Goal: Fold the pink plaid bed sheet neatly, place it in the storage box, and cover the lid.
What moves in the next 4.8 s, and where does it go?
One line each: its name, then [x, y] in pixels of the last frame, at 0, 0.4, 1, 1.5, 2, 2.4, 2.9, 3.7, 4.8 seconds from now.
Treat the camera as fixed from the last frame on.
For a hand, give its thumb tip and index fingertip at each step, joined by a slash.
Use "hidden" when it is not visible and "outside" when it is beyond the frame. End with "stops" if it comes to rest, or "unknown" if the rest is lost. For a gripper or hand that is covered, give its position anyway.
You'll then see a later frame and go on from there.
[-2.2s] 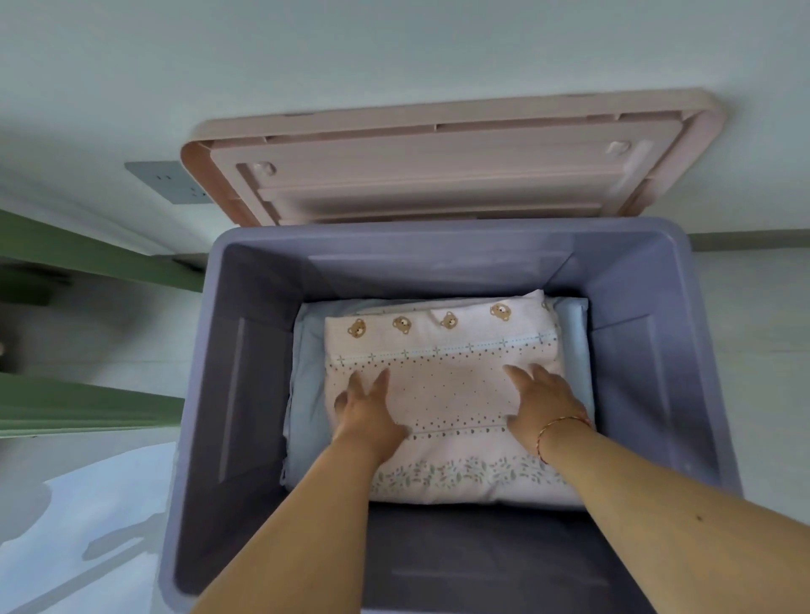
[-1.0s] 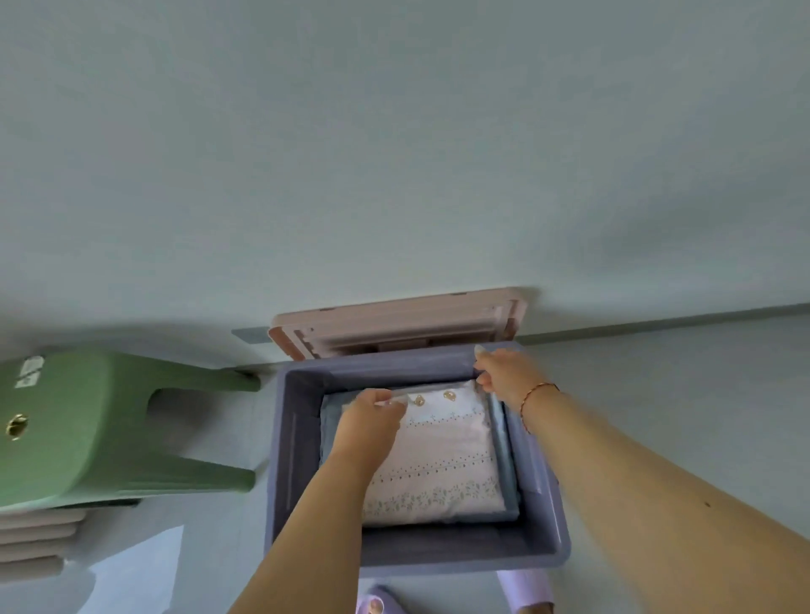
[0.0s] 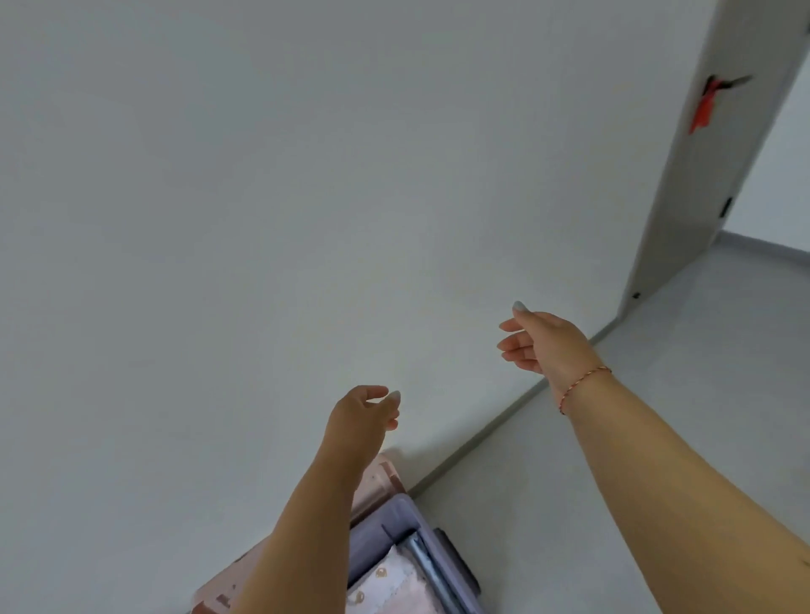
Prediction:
left hand: [395, 390]/[388, 391] [536, 370]/[529, 368] outside outside outside outside outside outside outside
right hand: [514, 305]/[500, 329] [765, 317]/[726, 342] outside unknown

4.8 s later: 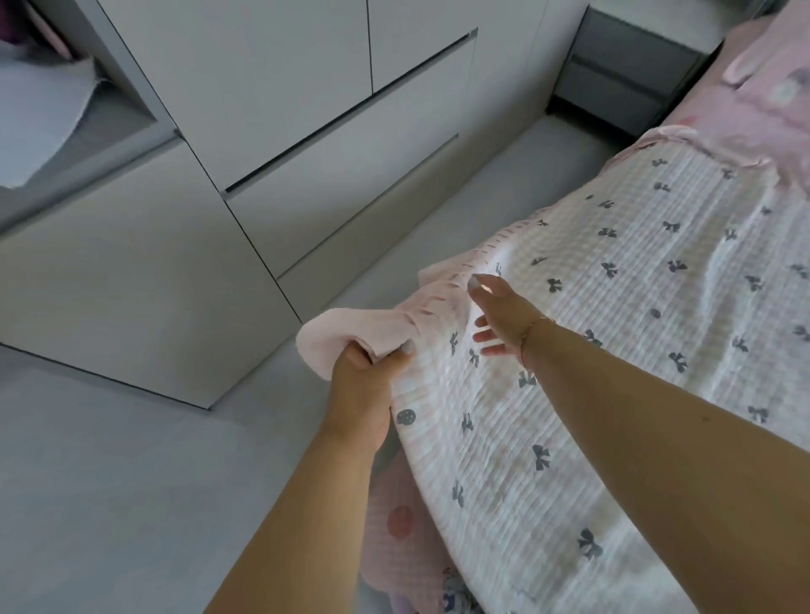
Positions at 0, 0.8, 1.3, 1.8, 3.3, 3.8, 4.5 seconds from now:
pink plaid ruffled bed sheet with bows: [626, 323] [681, 452] [809, 375] outside outside outside outside
left hand: [414, 344]/[411, 325] [544, 518]/[549, 496] outside unknown
right hand: [469, 279]/[467, 283] [643, 311]/[623, 334] outside outside unknown

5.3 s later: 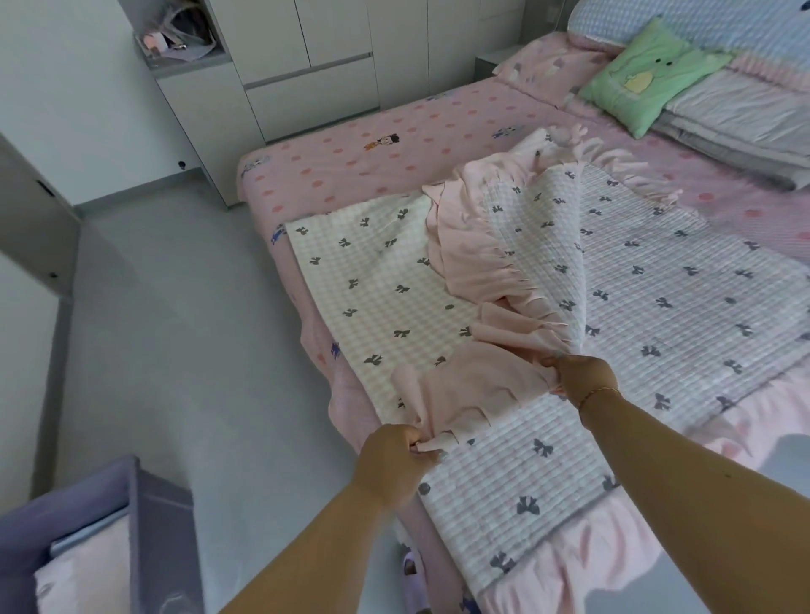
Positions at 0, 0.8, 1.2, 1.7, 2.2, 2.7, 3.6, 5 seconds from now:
pink plaid ruffled bed sheet with bows: [532, 329] [544, 335] [542, 327] [538, 316] [538, 316] [538, 316] [529, 287] [569, 283]
left hand: [445, 453]/[421, 469] [498, 562]/[485, 581] [502, 583]/[499, 593] [615, 454]/[634, 462] [681, 377]/[691, 391] [625, 315]/[633, 323] [550, 276]/[536, 286] [738, 278]/[730, 297]
right hand: [548, 362]/[549, 369] [618, 457]/[612, 448] [635, 495]/[629, 504] [723, 417]/[712, 435] outside [763, 286]/[763, 302] [625, 280]/[616, 285] [707, 240]/[701, 261]

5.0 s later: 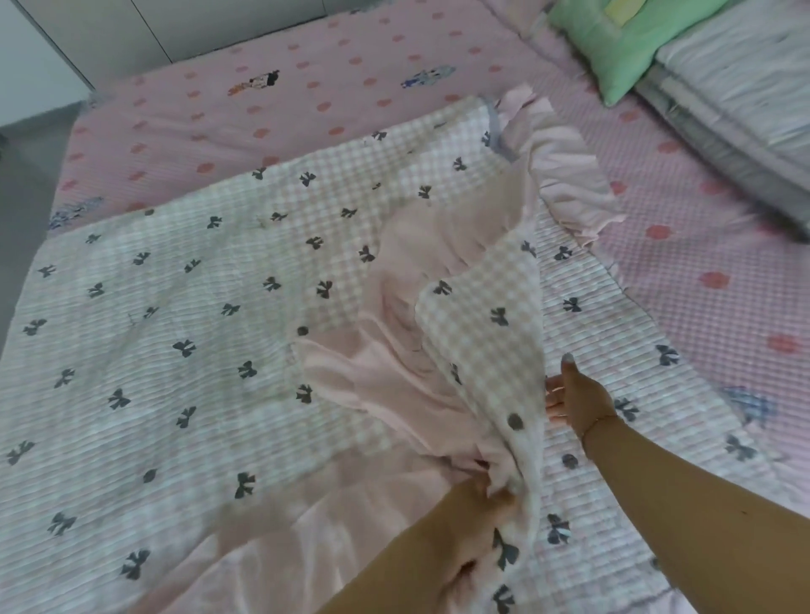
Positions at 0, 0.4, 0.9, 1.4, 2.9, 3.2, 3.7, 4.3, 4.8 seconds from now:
pink plaid ruffled bed sheet with bows: [367, 367] [374, 366] [379, 350] [409, 353] [426, 355] [428, 364] stops
left hand: [525, 482]/[523, 496] [472, 445]/[480, 457] [512, 377]/[508, 381] [562, 324]/[583, 341] [595, 550]/[578, 511] outside/[571, 546] [535, 557]/[537, 548] [547, 550]/[521, 506] [457, 478]/[451, 502]
right hand: [562, 354]/[538, 391] [535, 350]/[515, 382] [538, 336]/[513, 367] [661, 308]/[621, 340] [696, 475]/[635, 455] [694, 475]/[672, 460] [719, 511]/[711, 489] [702, 496]/[684, 465] [753, 400]/[773, 381]

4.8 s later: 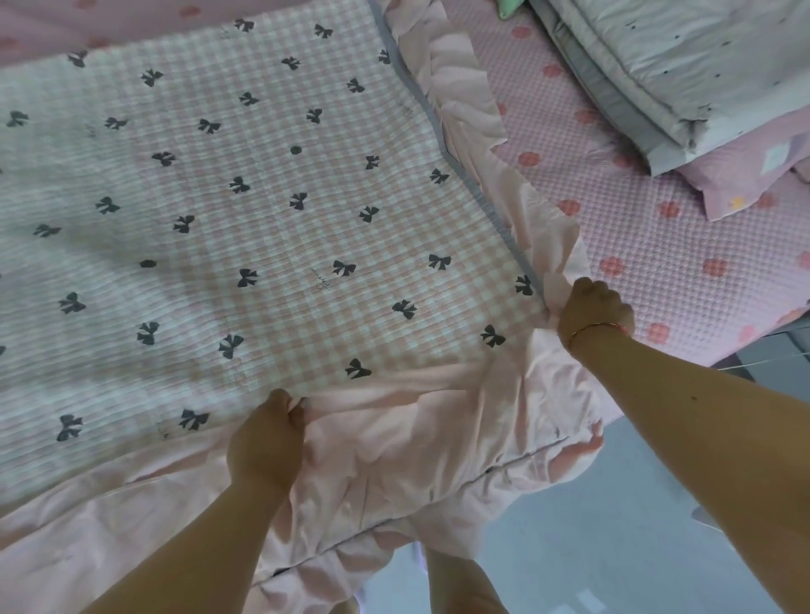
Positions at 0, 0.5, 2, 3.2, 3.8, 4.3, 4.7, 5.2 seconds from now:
pink plaid ruffled bed sheet with bows: [272, 285] [259, 297] [185, 358] [95, 402] [112, 370] stops
left hand: [294, 396]/[287, 419] [260, 391]/[259, 414] outside outside outside outside outside outside
right hand: [566, 311]/[586, 295] [476, 330]/[476, 318] [157, 570]/[134, 566] outside outside outside outside outside

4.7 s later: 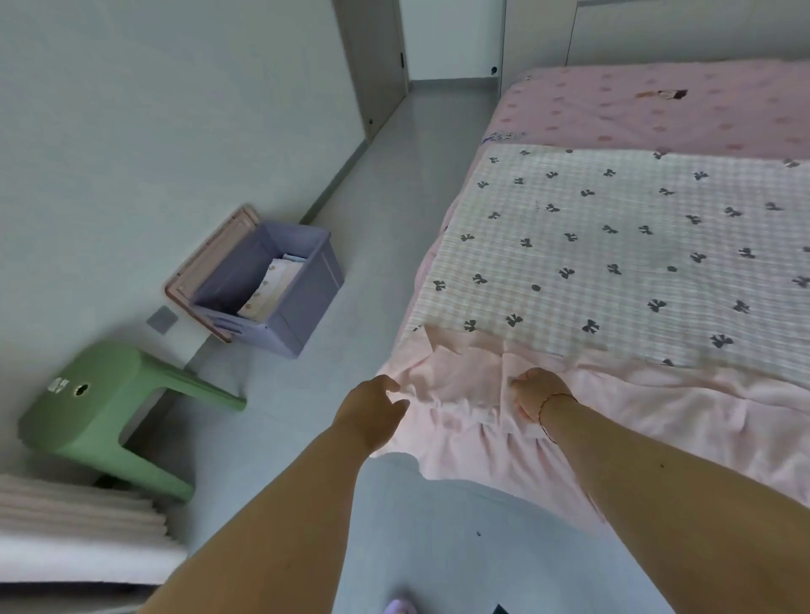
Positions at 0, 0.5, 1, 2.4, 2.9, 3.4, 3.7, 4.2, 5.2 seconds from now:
pink plaid ruffled bed sheet with bows: [614, 310] [614, 310] [603, 318] [597, 277] [574, 231] [594, 211] [602, 200] [595, 168] [618, 166]
left hand: [402, 396]/[397, 385] [368, 376]/[374, 363] [400, 362]/[425, 365] [432, 275]/[419, 270] [446, 202]/[439, 217] [483, 154]/[479, 160] [496, 136]/[489, 149] [501, 127]/[497, 130] [570, 128]/[577, 133]
right hand: [511, 380]/[514, 396] [443, 403]/[438, 414] [430, 382]/[418, 394] [534, 321]/[546, 342] unknown

